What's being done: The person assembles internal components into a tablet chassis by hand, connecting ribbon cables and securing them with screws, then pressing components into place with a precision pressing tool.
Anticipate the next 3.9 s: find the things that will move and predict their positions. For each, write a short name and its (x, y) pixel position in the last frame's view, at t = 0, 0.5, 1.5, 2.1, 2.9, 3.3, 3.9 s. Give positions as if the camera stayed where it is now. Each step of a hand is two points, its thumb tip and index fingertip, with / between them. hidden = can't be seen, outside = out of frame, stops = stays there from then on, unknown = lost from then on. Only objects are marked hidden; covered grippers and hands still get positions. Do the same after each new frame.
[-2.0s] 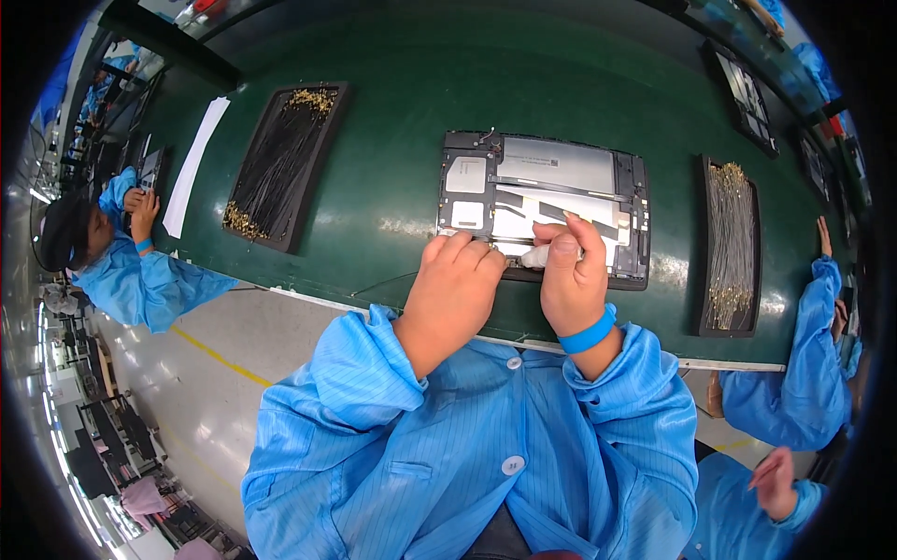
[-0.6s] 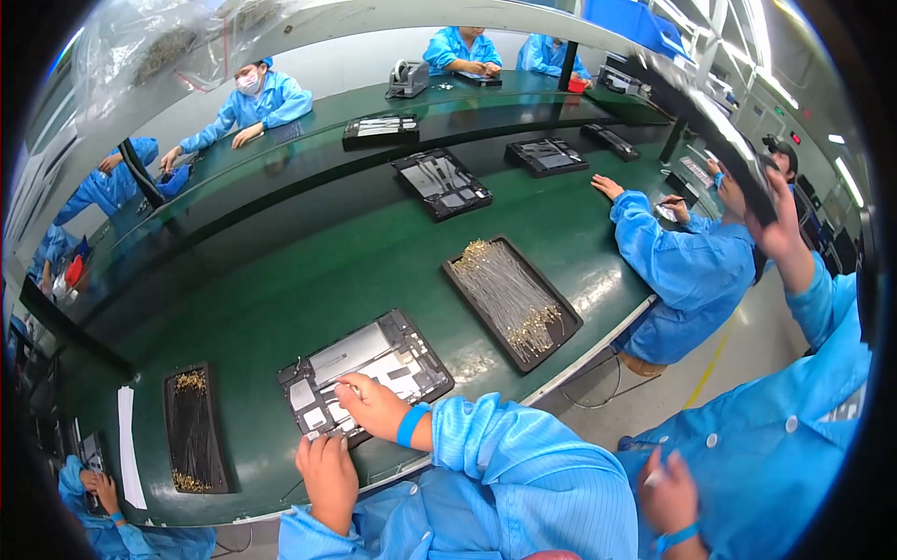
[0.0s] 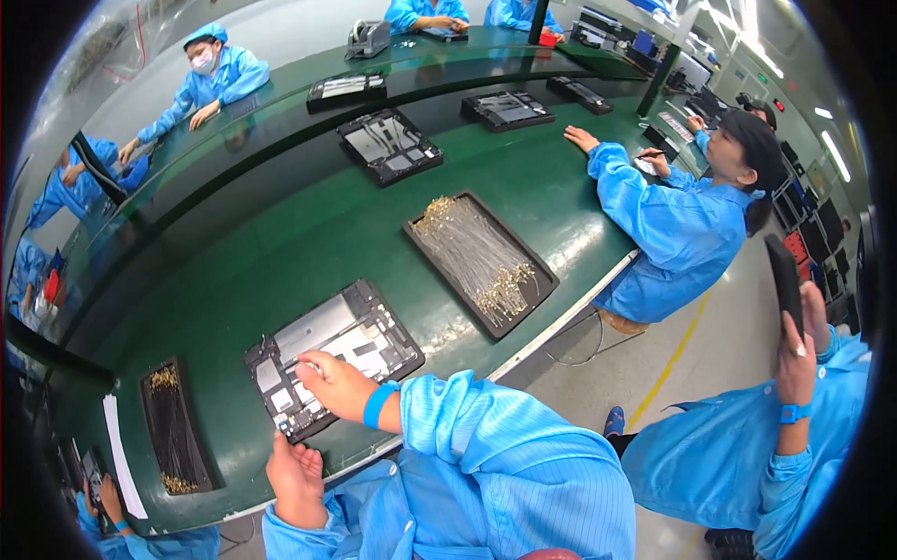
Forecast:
white-handled pressing tool: (310, 368) (320, 363) (409, 361) (408, 361) (379, 407) (342, 419) (285, 412)
left hand: (270, 432)/(286, 442) (264, 429)/(270, 435) (277, 443)/(269, 445) (262, 440)/(272, 445) (336, 465)/(346, 468) (329, 466)/(343, 470) (318, 448)/(327, 453)
right hand: (299, 372)/(301, 359) (312, 369)/(310, 356) (405, 358)/(395, 349) (402, 365)/(394, 356) (358, 373)/(357, 364) (313, 393)/(313, 383) (281, 425)/(277, 400)

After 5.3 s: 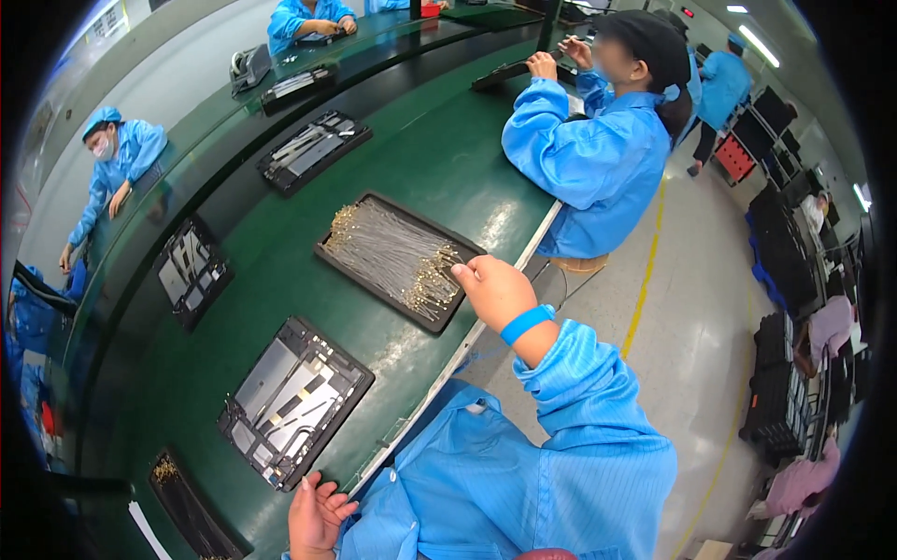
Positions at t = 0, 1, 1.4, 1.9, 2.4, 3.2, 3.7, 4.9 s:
open tablet chassis on black tray: (296, 402) (296, 402) (296, 402) (296, 402) (296, 402) (279, 392) (270, 391) (124, 357)
open tablet chassis on black tray: (192, 270) (192, 270) (192, 270) (192, 270) (192, 270) (192, 270) (156, 338) (302, 403)
white-handled pressing tool: hidden (364, 394) (341, 390) (339, 392) (336, 387) (386, 389) (396, 396) (393, 342)
left hand: (298, 482)/(318, 476) (334, 427)/(328, 421) (335, 420)/(329, 416) (335, 420)/(330, 415) (283, 438)/(277, 434) (166, 394)/(186, 398) (140, 374)/(156, 370) (241, 464)/(249, 444)
right hand: (459, 269)/(472, 279) (336, 362)/(337, 348) (338, 367)/(334, 352) (337, 377)/(333, 365) (313, 361)/(314, 351) (347, 361)/(353, 374) (367, 366)/(372, 377) (355, 306)/(361, 305)

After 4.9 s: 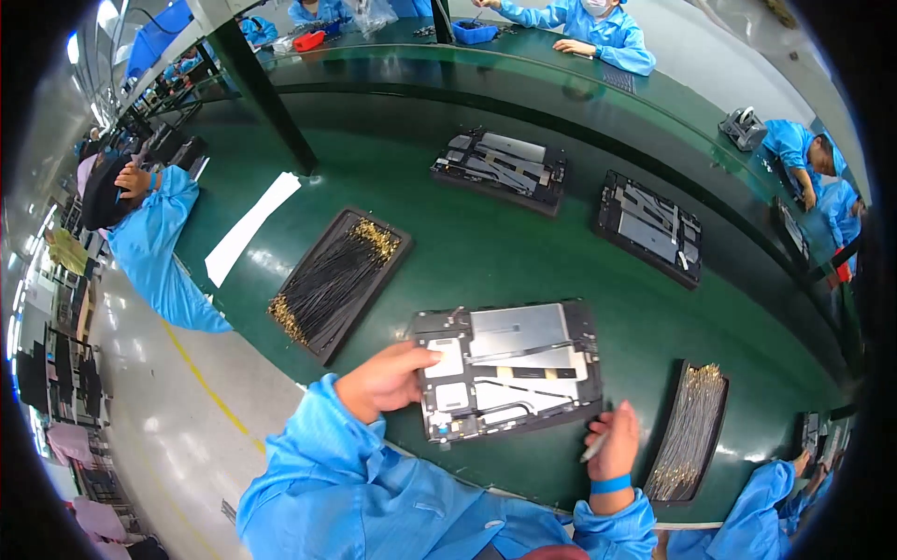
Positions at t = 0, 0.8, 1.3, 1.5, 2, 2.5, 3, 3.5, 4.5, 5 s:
open tablet chassis on black tray: (507, 368) (579, 412) stops
white-handled pressing tool: (596, 445) (526, 488) (538, 480) (537, 502) (553, 515) (560, 522) (563, 520) (565, 521) (582, 474) (580, 471)
thin black cable with gold ends: hidden hidden (365, 275) (429, 336) (523, 479) (537, 493) (543, 497) (559, 495) (466, 459) (466, 459)
left hand: (438, 353)/(459, 348) (358, 282)/(352, 286) (359, 271)/(356, 278) (419, 351)/(424, 346) (487, 483)/(496, 470) (517, 497)/(528, 479) (526, 499)/(533, 482) (542, 497)/(548, 490) (534, 470)/(546, 461) (534, 471)/(546, 463)
right hand: (624, 405)/(618, 400) (511, 482)/(513, 467) (522, 474)/(524, 458) (531, 477)/(531, 458) (550, 492)/(540, 489) (555, 495)/(543, 497) (559, 494)/(546, 494) (567, 494)/(549, 503) (596, 469)/(605, 450) (595, 465)/(603, 447)

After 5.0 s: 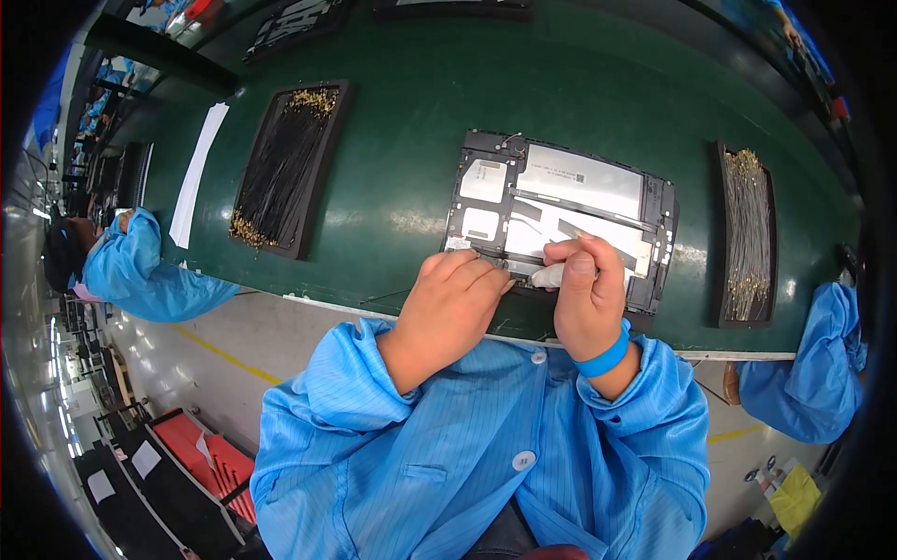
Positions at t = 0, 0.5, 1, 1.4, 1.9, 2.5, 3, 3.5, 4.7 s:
white-handled pressing tool: (549, 276) (552, 275) (504, 265) (557, 268) (554, 266) (555, 274) (557, 272) (510, 229) hidden
thin black cable with gold ends: (397, 294) (395, 294) (392, 295) (408, 298) (441, 272) (476, 301) (478, 291) (496, 280) hidden
left hand: (499, 294)/(506, 278) (498, 295)/(505, 278) (491, 294)/(500, 279) (463, 286)/(476, 310) (422, 244)/(438, 262) (485, 329)/(491, 325) (487, 316)/(495, 313) (501, 292)/(510, 304) (377, 254)/(415, 280)
right hand: (567, 262)/(572, 237) (574, 258)/(575, 236) (506, 281)/(513, 270) (581, 224)/(569, 213) (583, 224)/(569, 207) (576, 224)/(568, 198) (563, 219)/(553, 198) (504, 234)/(511, 237) (708, 283)/(711, 281)

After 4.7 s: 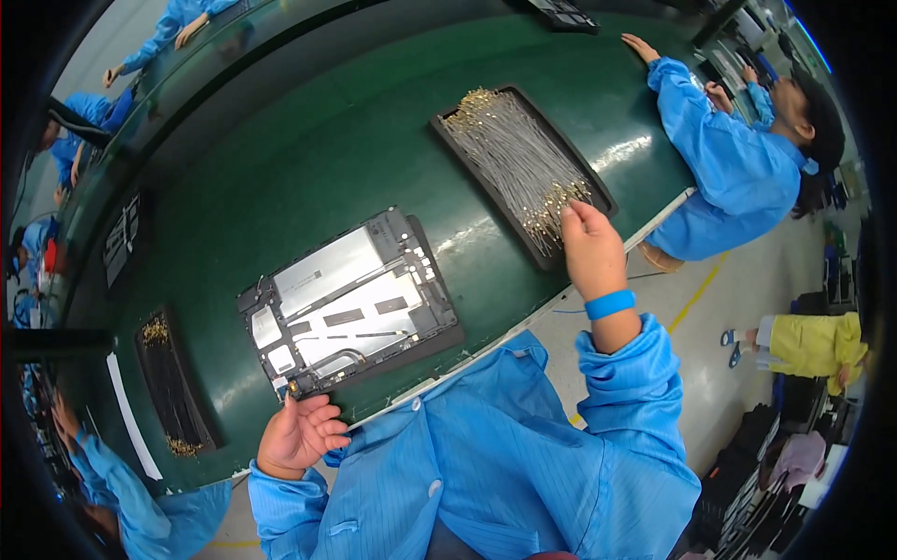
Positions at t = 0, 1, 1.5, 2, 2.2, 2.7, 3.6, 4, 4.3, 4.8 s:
white-handled pressing tool: hidden hidden hidden hidden hidden (465, 321) (416, 335) (358, 338) (313, 340) (442, 308)
thin gray cable with gold ends: hidden (560, 194) (366, 319) (378, 336) (372, 368) (310, 334) (312, 338) (298, 314) (265, 321) (301, 276)
left hand: (284, 396)/(324, 398) (335, 405)/(340, 400) (355, 367)/(343, 329) (378, 362)/(375, 333) (370, 387)/(368, 372) (378, 358)/(375, 345) (389, 355)/(386, 344) (365, 360)/(361, 344) (345, 353)/(345, 340) (251, 375)/(243, 365)
right hand: (561, 212)/(567, 206) (577, 202)/(580, 210) (401, 320)/(400, 317) (387, 358)/(390, 368) (384, 382)/(386, 387) (471, 266)/(454, 260) (431, 317)/(425, 294) (339, 366)/(348, 355) (330, 355)/(343, 344) (423, 306)/(429, 290)

